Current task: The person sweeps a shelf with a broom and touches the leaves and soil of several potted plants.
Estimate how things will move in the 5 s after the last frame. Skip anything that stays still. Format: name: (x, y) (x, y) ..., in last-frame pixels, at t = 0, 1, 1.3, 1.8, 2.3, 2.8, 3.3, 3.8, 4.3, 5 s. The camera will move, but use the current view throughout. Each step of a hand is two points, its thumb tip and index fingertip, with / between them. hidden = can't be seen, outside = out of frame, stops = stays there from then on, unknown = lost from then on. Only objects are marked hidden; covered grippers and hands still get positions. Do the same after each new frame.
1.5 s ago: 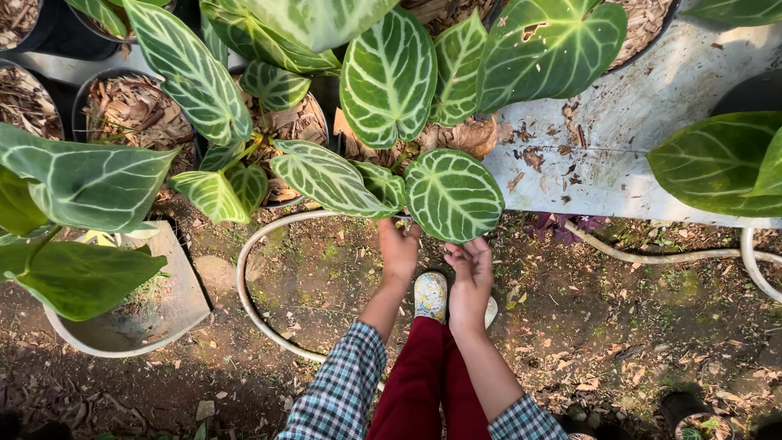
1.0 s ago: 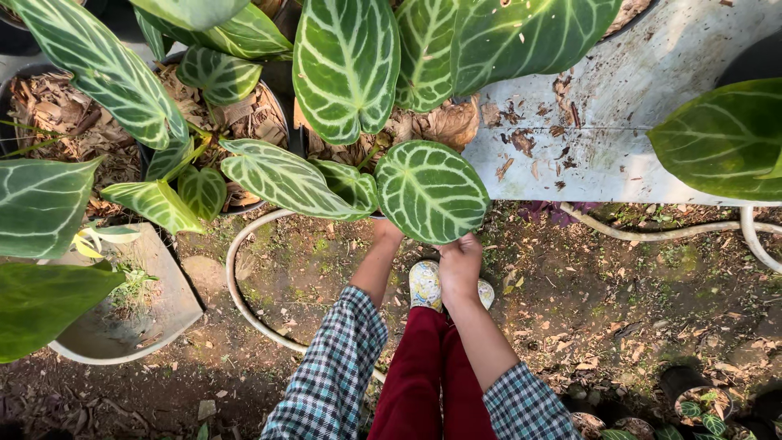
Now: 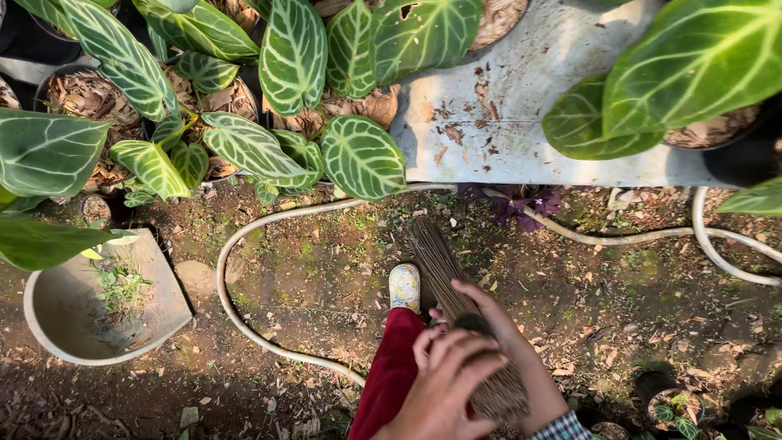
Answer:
brown stick broom: (466, 318) (549, 364) (540, 342) (532, 331) (530, 327) (528, 262) (510, 264) (529, 269) (563, 289) (537, 286)
left hand: (492, 420)/(496, 367) (557, 350)/(502, 297) (534, 309)/(493, 263) (526, 313)/(492, 270) (513, 308)/(493, 281) (502, 265)/(515, 251) (493, 243)/(521, 252) (515, 241)/(524, 238) (548, 284)/(571, 275) (525, 288)/(548, 267)
right hand: (457, 281)/(443, 289) (553, 356)/(551, 295) (541, 349)/(547, 280) (530, 333)/(538, 274) (521, 331)/(535, 274) (520, 269)/(545, 220) (518, 277)/(529, 227) (547, 321)/(554, 255) (575, 307)/(559, 255) (559, 310)/(535, 257)

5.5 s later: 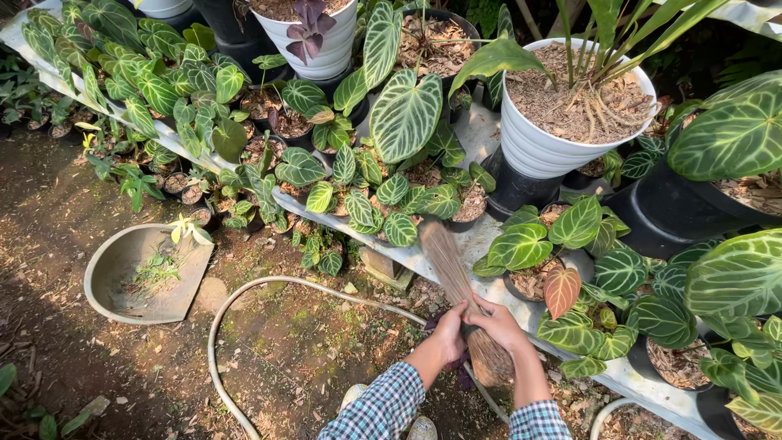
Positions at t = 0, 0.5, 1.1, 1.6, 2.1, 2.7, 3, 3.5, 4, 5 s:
brown stick broom: (467, 308) (475, 323) (483, 338) (481, 334) (479, 327) (468, 308) (466, 311) (486, 288) (486, 287) (471, 312)
left hand: (462, 301)/(478, 308) (474, 314)/(491, 322) (476, 329)/(491, 332) (486, 326)/(499, 341) (476, 314)/(489, 327) (466, 293)/(480, 308) (461, 295)/(470, 307) (475, 283)/(490, 297) (472, 284)/(485, 302) (465, 298)/(474, 308)
right hand: (470, 318)/(472, 295) (474, 326)/(472, 314) (487, 347)/(491, 325) (484, 339)/(487, 324) (478, 329)/(480, 311) (465, 310)/(471, 294) (464, 317)/(468, 297) (479, 294)/(497, 280) (473, 298)/(490, 282) (471, 322)/(476, 299)

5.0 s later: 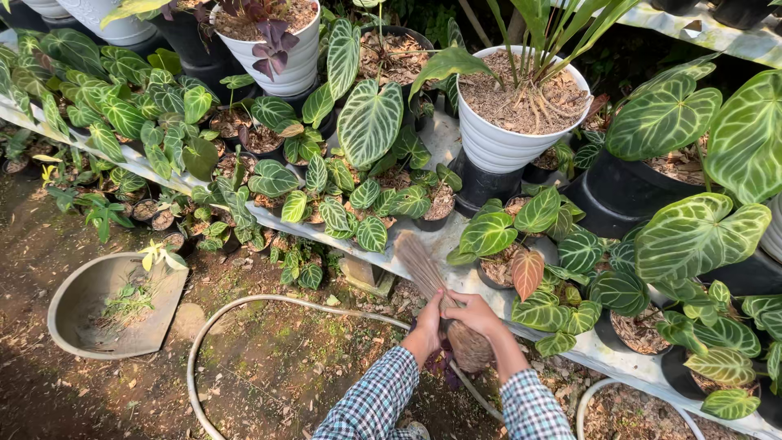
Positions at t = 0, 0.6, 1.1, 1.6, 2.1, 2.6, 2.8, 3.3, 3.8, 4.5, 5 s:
brown stick broom: (446, 306) (439, 314) (472, 329) (447, 317) (424, 320) (369, 285) (356, 270) (364, 257) (357, 254) (357, 248) (372, 241)
left hand: (440, 293)/(450, 303) (444, 301)/(457, 311) (474, 310)/(488, 317) (441, 307)/(460, 319) (401, 319)/(405, 284) (368, 305)/(364, 259) (352, 292)/(348, 251) (361, 287)/(356, 260) (361, 276)/(356, 256) (353, 267)/(355, 248) (364, 254)/(366, 235)
right hand: (446, 314)/(450, 293) (440, 317)/(441, 304) (478, 327)/(478, 311) (461, 321)/(455, 307) (420, 304)/(411, 299) (371, 265)/(363, 275) (367, 254)/(355, 261) (375, 222)/(356, 228) (371, 227)/(357, 229) (345, 241)/(364, 223) (363, 235)/(384, 230)

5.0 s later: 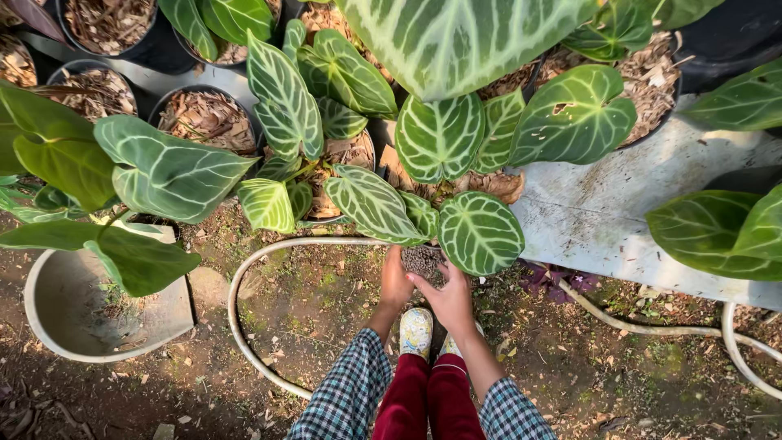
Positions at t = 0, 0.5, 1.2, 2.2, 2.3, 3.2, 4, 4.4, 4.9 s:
left hand: (411, 272)/(403, 236) (414, 264)/(418, 246) (407, 270)/(401, 249) (425, 247)/(421, 237) (427, 247)/(423, 239) (415, 247)/(409, 238) (446, 328)/(418, 303) (488, 313)/(470, 282) (541, 252)/(518, 216)
right hand: (411, 276)/(443, 244) (413, 264)/(431, 243) (405, 268)/(419, 251) (426, 238)/(432, 226) (427, 240)/(433, 227) (443, 251)/(437, 240) (481, 323)/(494, 294) (546, 320)/(558, 285) (608, 275)/(626, 235)

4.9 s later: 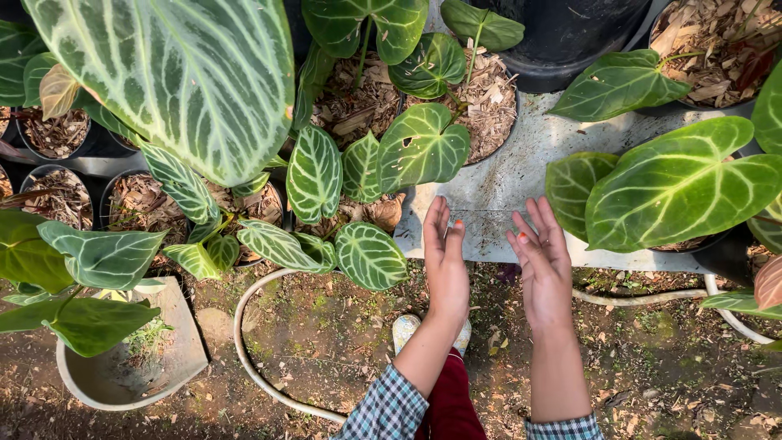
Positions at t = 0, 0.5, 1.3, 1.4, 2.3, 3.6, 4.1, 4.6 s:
small black pot with holey heart-shaped leaves: (458, 106) (458, 106) (498, 162) (501, 173) (504, 196) stops
left hand: (456, 226)/(438, 198) (446, 187)/(432, 165) (450, 194)/(446, 180) (453, 194)/(445, 174) (491, 231)/(474, 181) (489, 226)/(480, 188) (485, 227)/(477, 193) (485, 225)/(475, 186)
right hand: (523, 239)/(541, 200) (500, 168)/(538, 138) (516, 219)/(542, 177) (515, 232)/(537, 195) (512, 235)/(542, 198) (504, 250)/(515, 208) (517, 225)/(528, 186) (515, 227)/(522, 193)

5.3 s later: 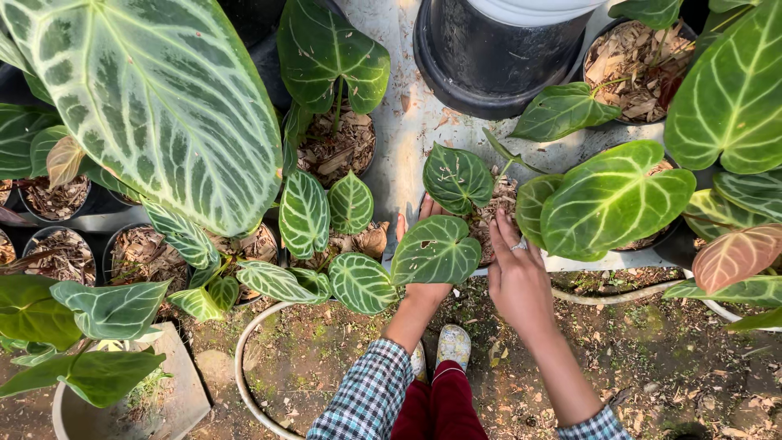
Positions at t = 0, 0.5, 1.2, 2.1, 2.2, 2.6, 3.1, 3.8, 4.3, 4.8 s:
small black pot with holey heart-shaped leaves: (477, 216) (477, 217) (476, 214) (471, 204) (467, 201) (478, 149) (485, 143) stops
left hand: (465, 242)/(452, 209) (463, 243)/(450, 209) (469, 241)/(451, 201) (436, 249)/(435, 234) (430, 260)/(434, 258) (445, 215)/(440, 201) (450, 199)/(442, 182) (460, 228)/(401, 199) (360, 254)/(310, 210) (251, 303)/(223, 282)
right hand: (500, 262)/(494, 221) (485, 260)/(485, 226) (488, 276)/(485, 246) (505, 243)/(509, 221) (501, 234)/(505, 208) (507, 194)/(523, 161) (498, 196)/(523, 167) (500, 200)/(507, 184) (454, 216)/(460, 195) (417, 228)/(427, 203)

